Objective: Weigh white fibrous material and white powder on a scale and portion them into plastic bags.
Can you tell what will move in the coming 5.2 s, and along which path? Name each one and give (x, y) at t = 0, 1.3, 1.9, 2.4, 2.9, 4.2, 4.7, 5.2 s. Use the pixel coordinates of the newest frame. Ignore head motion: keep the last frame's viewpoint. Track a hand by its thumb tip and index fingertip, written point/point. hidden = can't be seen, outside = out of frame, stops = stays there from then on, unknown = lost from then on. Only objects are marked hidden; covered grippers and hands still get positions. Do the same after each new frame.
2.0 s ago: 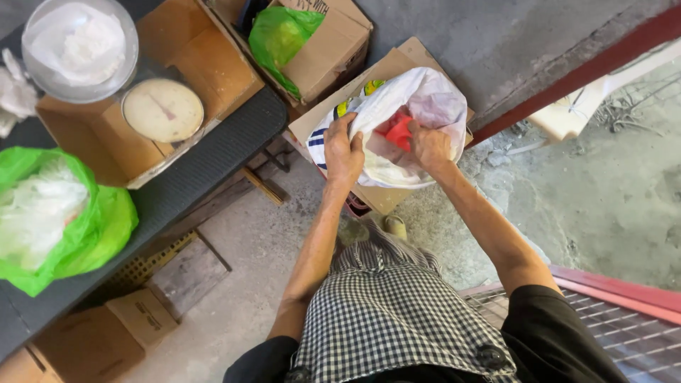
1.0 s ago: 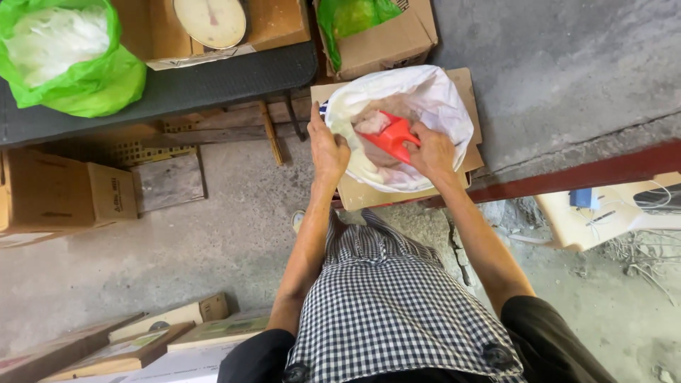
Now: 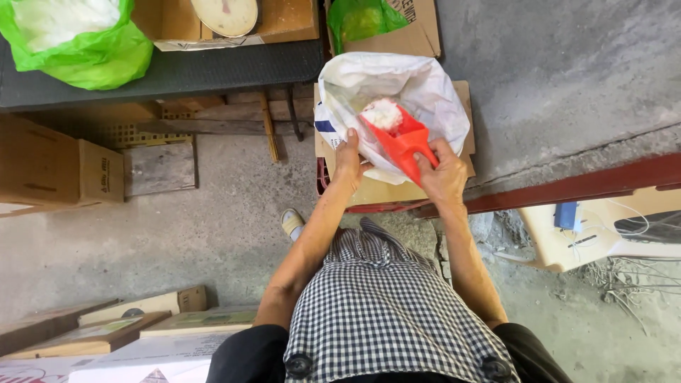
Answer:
red plastic scoop: (401, 139) (412, 111) (350, 67) (255, 31) outside outside outside outside
white woven sack: (392, 115) (370, 113) (388, 104) stops
left hand: (351, 129)/(361, 136) (372, 135)/(359, 123) (302, 101)/(285, 75) (234, 77)/(217, 55) (208, 51)/(188, 28) outside outside outside
right hand: (417, 153)/(427, 151) (429, 126)/(441, 124) (368, 80)/(383, 74) (278, 43)/(290, 28) outside outside outside outside

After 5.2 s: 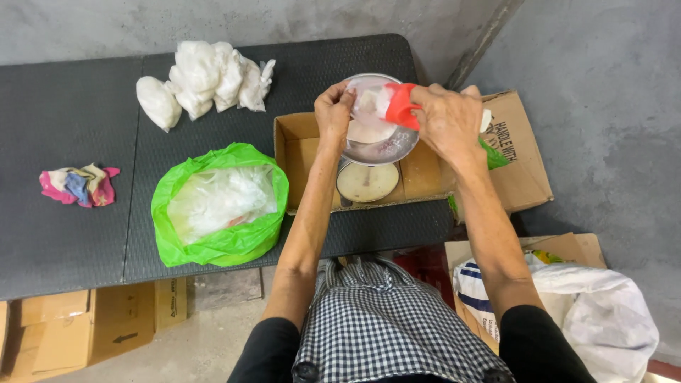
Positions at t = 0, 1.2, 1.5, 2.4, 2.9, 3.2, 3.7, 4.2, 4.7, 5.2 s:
red plastic scoop: (398, 104) (423, 114) (449, 117) (629, 367) (544, 336) (560, 324) (550, 292) (533, 283) (570, 308) (596, 330)
white woven sack: (575, 317) (575, 317) (575, 317) (575, 317) (569, 321) (584, 325) (591, 318) (595, 318) (587, 311) (577, 311)
clear plastic bag of white powder: (368, 115) (379, 108) (395, 92) stops
left hand: (351, 89)/(355, 85) (367, 95)/(354, 75) (377, 95)/(358, 67) (568, 294)/(586, 276) (498, 304)/(504, 259) (528, 305)/(532, 257) (532, 274)/(550, 256) (538, 277)/(556, 259) (521, 257)/(531, 240) (517, 270)/(523, 238)
right hand: (412, 110)/(411, 107) (441, 123)/(453, 114) (470, 134)/(485, 130) outside (564, 349)/(564, 335) (568, 343)/(579, 337) (559, 308)/(568, 307) (535, 289)/(546, 287) (576, 333)/(593, 334) (611, 351)/(628, 355)

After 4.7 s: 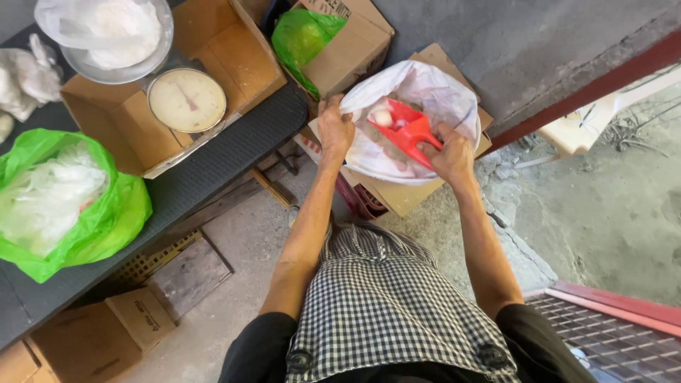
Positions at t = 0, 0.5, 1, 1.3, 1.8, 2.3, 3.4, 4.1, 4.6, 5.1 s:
red plastic scoop: (404, 128) (423, 132) (433, 126) (429, 124) (319, 94) (166, 49) (44, 15) (214, 36) (427, 132) (405, 114)
white woven sack: (409, 121) (394, 127) (384, 134) stops
clear plastic bag of white powder: (107, 28) (107, 28) (107, 28) (107, 28) (107, 28) (118, 50) (146, 58) (112, 46) stops
left hand: (347, 113)/(342, 93) (348, 127)/(329, 96) (371, 142)/(369, 127) (361, 140)/(351, 121) (250, 131)/(225, 115) (98, 92)/(65, 92) (60, 51)/(59, 39) (79, 51)/(20, 31) (371, 120)/(373, 99) (400, 148)/(397, 114)
right hand: (420, 145)/(432, 135) (440, 141)/(452, 134) (451, 136)/(463, 132) (450, 132)/(462, 128) (347, 92)/(350, 74) (188, 38)/(185, 18) (78, 5)/(68, 2) (257, 43)/(258, 30) (458, 127)/(456, 110) (427, 124)/(419, 118)

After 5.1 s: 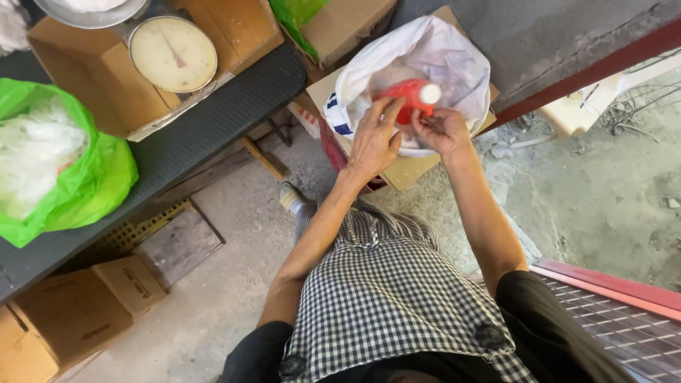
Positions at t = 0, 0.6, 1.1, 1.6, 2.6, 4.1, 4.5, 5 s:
red plastic scoop: (408, 100) (437, 90) (428, 97) (411, 116) (413, 130) (423, 146) (398, 125) (406, 102)
white woven sack: (412, 85) (421, 102) (418, 102) (414, 99) (404, 112) (422, 128) (421, 122) (415, 104)
left hand: (400, 135)/(399, 98) (373, 122)/(358, 89) (364, 132)/(343, 101) (364, 131)/(343, 102) (389, 129)/(391, 123) (355, 143)/(353, 115) (356, 135)/(353, 108) (352, 113)/(342, 91)
right hand: (429, 112)/(422, 106) (446, 97)/(453, 93) (439, 114)/(438, 110) (427, 125)/(425, 118) (421, 128)/(421, 97) (433, 156)/(437, 144) (403, 135)/(416, 122) (413, 113)/(426, 98)

